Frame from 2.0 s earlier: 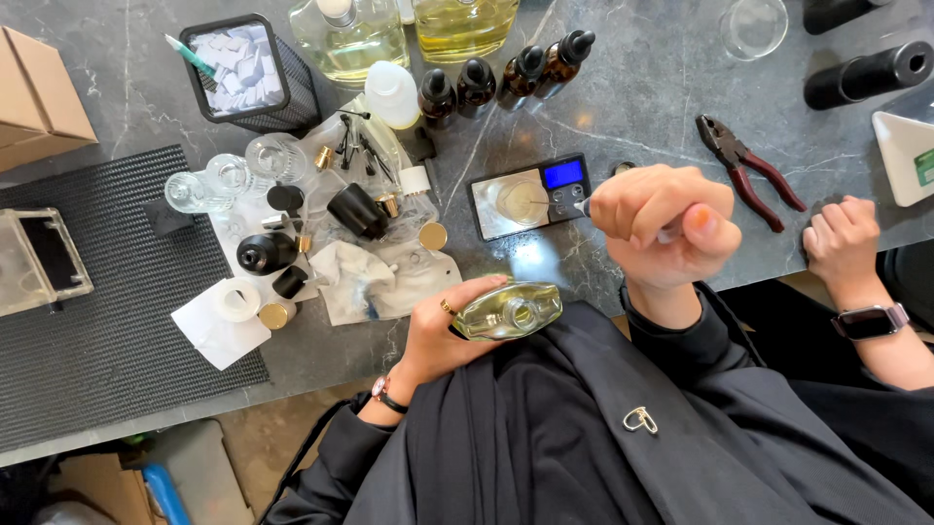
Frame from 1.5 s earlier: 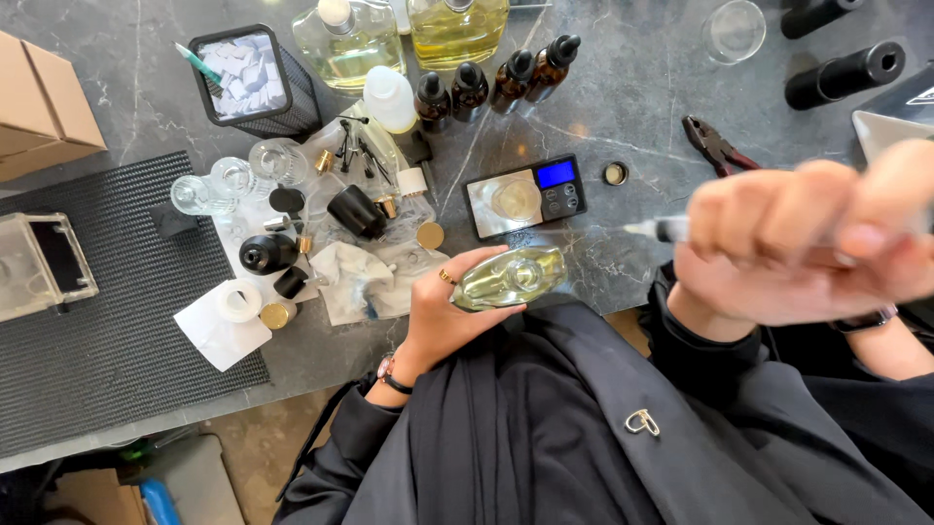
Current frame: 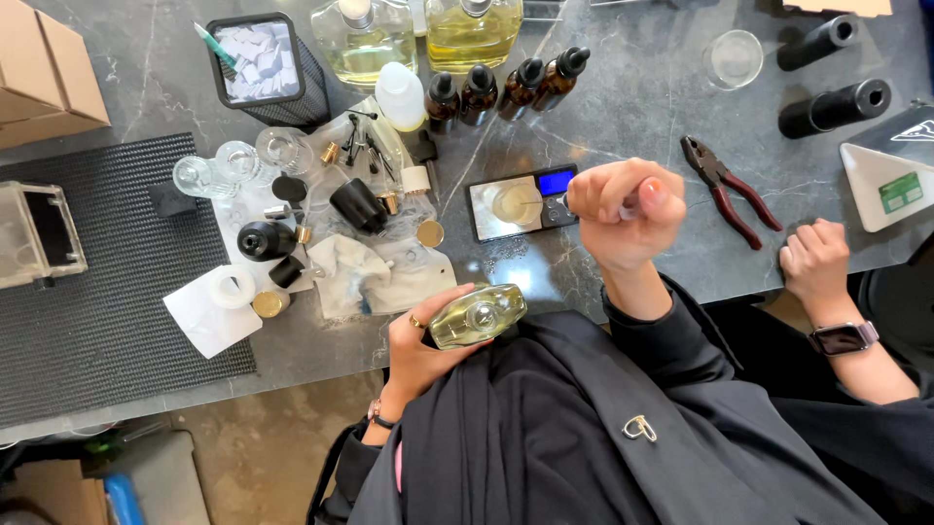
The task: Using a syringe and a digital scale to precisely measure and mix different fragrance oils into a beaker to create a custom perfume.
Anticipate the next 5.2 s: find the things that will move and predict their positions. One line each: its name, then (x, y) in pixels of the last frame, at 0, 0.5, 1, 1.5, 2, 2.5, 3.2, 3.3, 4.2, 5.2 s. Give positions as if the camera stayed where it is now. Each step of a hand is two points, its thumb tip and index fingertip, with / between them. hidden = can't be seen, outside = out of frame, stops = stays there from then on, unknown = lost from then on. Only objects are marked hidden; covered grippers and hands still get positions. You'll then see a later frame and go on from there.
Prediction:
clear syringe with long needle: (613, 209) (793, 310) (682, 318) (761, 254) (613, 200) (724, 222) (637, 304) (630, 306) (724, 337) (614, 211)
glass bottle of yellow oil (black-capped): (477, 315) (513, 289) (540, 292) (496, 296) (483, 312) (500, 293) (518, 303) (521, 304) (526, 308) (517, 318)
left hand: (493, 334)/(467, 292) (525, 310)/(503, 259) (544, 303)/(532, 261) (511, 318)/(488, 270) (495, 331)/(474, 290) (509, 318)/(488, 268) unknown
right hand: (663, 183)/(614, 221) outside/(841, 334) (752, 333)/(690, 343) (911, 307)/(795, 289) (658, 173)/(618, 214) (810, 221)/(778, 223) (681, 308)/(638, 329) (667, 310)/(629, 328) (853, 368)/(763, 358) (661, 187)/(619, 232)

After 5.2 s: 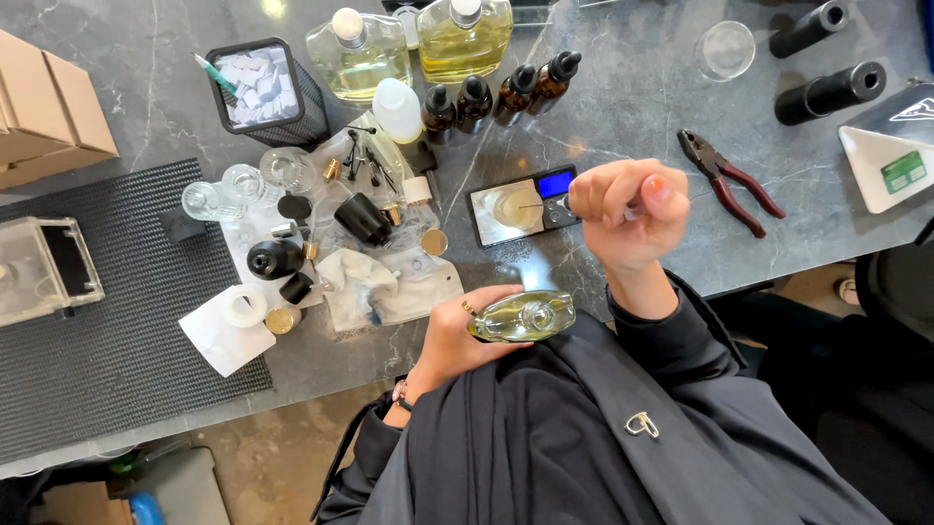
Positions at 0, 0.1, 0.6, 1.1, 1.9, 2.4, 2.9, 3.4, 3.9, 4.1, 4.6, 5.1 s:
clear syringe with long needle: (613, 206) (615, 200) (761, 302) (658, 305) (630, 208) (624, 204) (756, 294) (638, 304) (730, 247) (633, 210) (614, 200) (661, 199)
glass bottle of yellow oil (black-capped): (522, 316) (522, 315) (527, 292) (536, 295) (510, 307) (511, 306) (522, 291) (535, 307) (496, 299) (482, 295) (483, 290) (516, 292)
left hand: (532, 339)/(518, 293) (531, 335)/(517, 292) (537, 316)/(517, 265) (537, 309)/(524, 267) (518, 326)/(499, 286) (522, 327)/(502, 287) (532, 314)/(512, 266) (547, 329)/(533, 280) (509, 323)/(488, 274) (497, 315)/(473, 271) (499, 309)/(475, 263) (520, 311)/(507, 267)
right hand: (658, 180)/(619, 226) (660, 176)/(620, 219) (887, 326)/(832, 332) (707, 319)/(654, 329) (726, 212)/(632, 233) (669, 184)/(631, 220) (881, 309)/(823, 313) (669, 307)/(635, 322) (870, 292)/(748, 274) (735, 235)/(631, 251) (666, 186)/(622, 220) (735, 222)/(664, 236)

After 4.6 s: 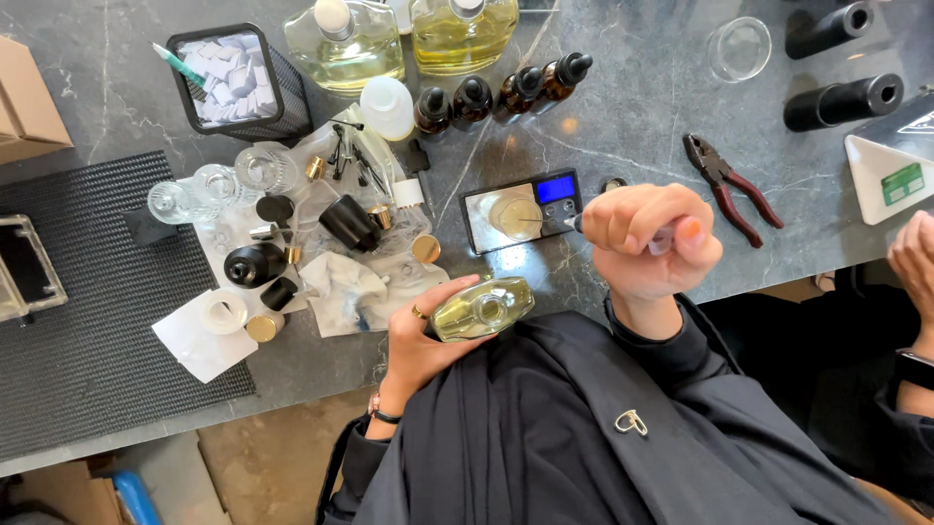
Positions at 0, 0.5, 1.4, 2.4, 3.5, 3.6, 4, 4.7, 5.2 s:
clear syringe with long needle: (628, 233) (686, 253) (834, 388) outside (646, 252) (645, 255) (750, 347) (649, 393) (661, 410)
glass bottle of yellow oil (black-capped): (482, 309) (517, 316) (525, 312) (523, 351) (435, 332) (437, 333) (459, 314) (508, 332) (506, 331)
left hand: (498, 329)/(474, 282) (520, 334)/(508, 290) (537, 331)/(508, 284) (535, 374)/(516, 322) (447, 350)/(426, 310) (448, 352)/(427, 310) (469, 332)/(444, 286) (510, 343)/(502, 299) (504, 347)/(498, 302)
right hand: (686, 226)/(634, 253) (769, 293)/(685, 289) outside outside (722, 251)/(658, 278) (725, 250)/(662, 272) (874, 398)/(825, 398) (725, 439)/(694, 422) (741, 461)/(692, 438)

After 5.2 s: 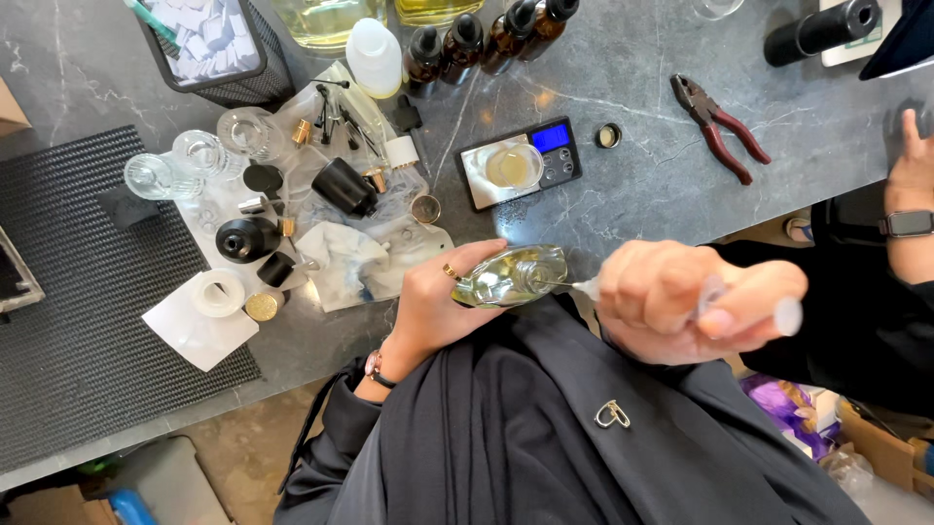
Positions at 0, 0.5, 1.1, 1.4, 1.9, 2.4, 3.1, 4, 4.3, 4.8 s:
clear syringe with long needle: (686, 302) (691, 189) (632, 166) (696, 170) (611, 256) (629, 277) (654, 158) (711, 221) (684, 224) (667, 242)
glass bottle of yellow oil (black-capped): (511, 277) (463, 282) (448, 288) (452, 287) (497, 273) (539, 272) (548, 245) (553, 257) (551, 254) (565, 248)
black screw cap: (607, 136) (607, 136) (607, 136) (607, 136) (607, 136) (607, 136) (603, 141) (608, 243) (599, 254) (610, 243)
left hand: (510, 294)/(500, 247) (475, 302)/(453, 256) (460, 302)/(437, 266) (464, 306)/(435, 259) (517, 295)/(499, 235) (553, 295)/(540, 235) (563, 274)/(547, 220) (573, 280)/(553, 231) (576, 275)/(556, 222) (584, 273)/(560, 222)
right hand: (771, 330)/(717, 324) (824, 245)/(705, 218) (701, 137)/(654, 172) (795, 183)/(728, 167) (528, 326)/(517, 261) (553, 297)/(549, 238) (600, 162)/(600, 125) (659, 236)/(623, 233) (624, 252)/(599, 246) (604, 280)/(612, 221)

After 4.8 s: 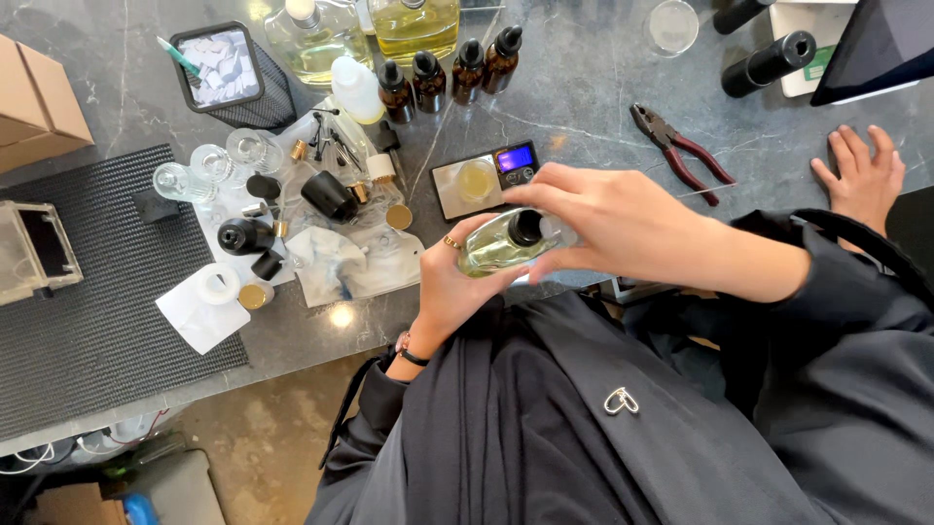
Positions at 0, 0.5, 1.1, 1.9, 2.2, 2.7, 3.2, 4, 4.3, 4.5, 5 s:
clear syringe with long needle: (576, 226) (653, 151) (681, 27) outside outside (564, 106) (534, 115) stops
glass bottle of yellow oil (black-capped): (508, 242) (558, 153) (606, 36) (514, 24) stops
black screw cap: (525, 226) (597, 143) outside outside outside stops
glass bottle of pale oil (silver-capped): (317, 41) (317, 41) (317, 41) (322, 26) (323, 35) (325, 45) (324, 40) outside (467, 163) (477, 208) (474, 228)
silver screw cap: (301, 7) (301, 7) (301, 7) (300, 0) (302, 9) (307, 18) (303, 12) outside (462, 150) (482, 195) (481, 222)
left hand: (526, 265)/(499, 216) (578, 192)/(558, 121) (508, 58)/outside (303, 43)/outside (302, 58)/outside (321, 77)/(304, 7) (310, 58)/(299, 16) (363, 3)/outside (470, 184)/(451, 109) (481, 227)/(475, 153) (490, 257)/(466, 194)
right hand: (522, 260)/(531, 209) (576, 205)/(568, 119) (612, 59)/outside (521, 32)/outside (521, 33)/outside (569, 118)/(539, 102) (533, 118)/(501, 103) (508, 90)/(506, 11) (480, 187)/(473, 94) (488, 230)/(484, 160) (496, 253)/(486, 178)

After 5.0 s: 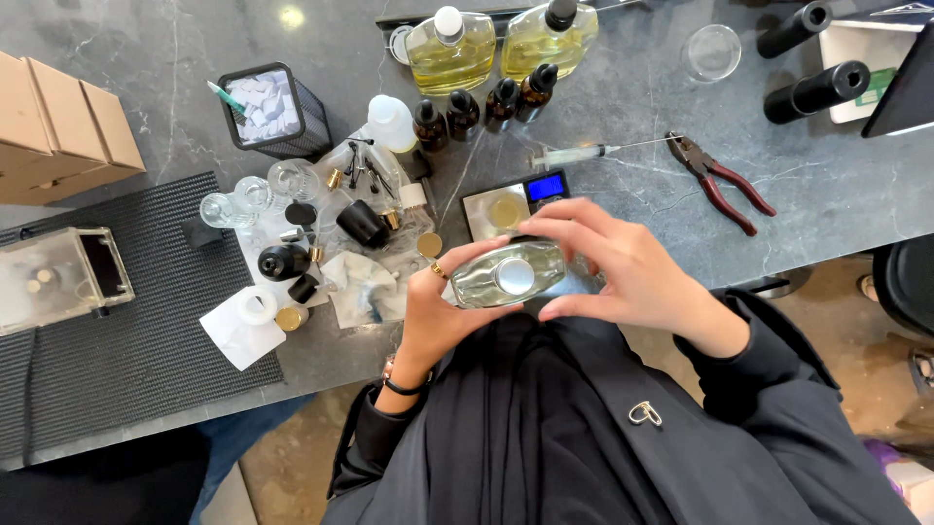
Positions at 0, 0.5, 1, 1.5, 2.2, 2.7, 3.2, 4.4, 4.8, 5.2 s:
clear syringe with long needle: (572, 155) (572, 155) (572, 155) (572, 155) (572, 155) (572, 155) (572, 155) (580, 146) (839, 222) (798, 342)
glass bottle of pale oil (silver-capped): (506, 274) (480, 311) (465, 314) (470, 311) (478, 305) (477, 298) (476, 300) (492, 317) (511, 301) (521, 289)
silver screw cap: (515, 276) (495, 313) (471, 312) (478, 310) (490, 302) (488, 292) (599, 232) (607, 211) stops
left hand: (523, 306)/(500, 245) (507, 329)/(492, 279) (476, 326)/(469, 286) (488, 335)/(486, 285) (492, 332)/(494, 281) (491, 324)/(489, 272) (491, 328)/(481, 273) (506, 342)/(487, 292) (522, 327)/(505, 273) (535, 314)/(514, 259)
right hand: (531, 311)/(522, 237) (484, 323)/(504, 301) (465, 369)/(443, 324) (485, 325)/(490, 337) (493, 317)/(498, 331) (479, 314)/(493, 292) (584, 255)/(587, 244) (578, 161)/(568, 148) (886, 237)/(847, 190) outside

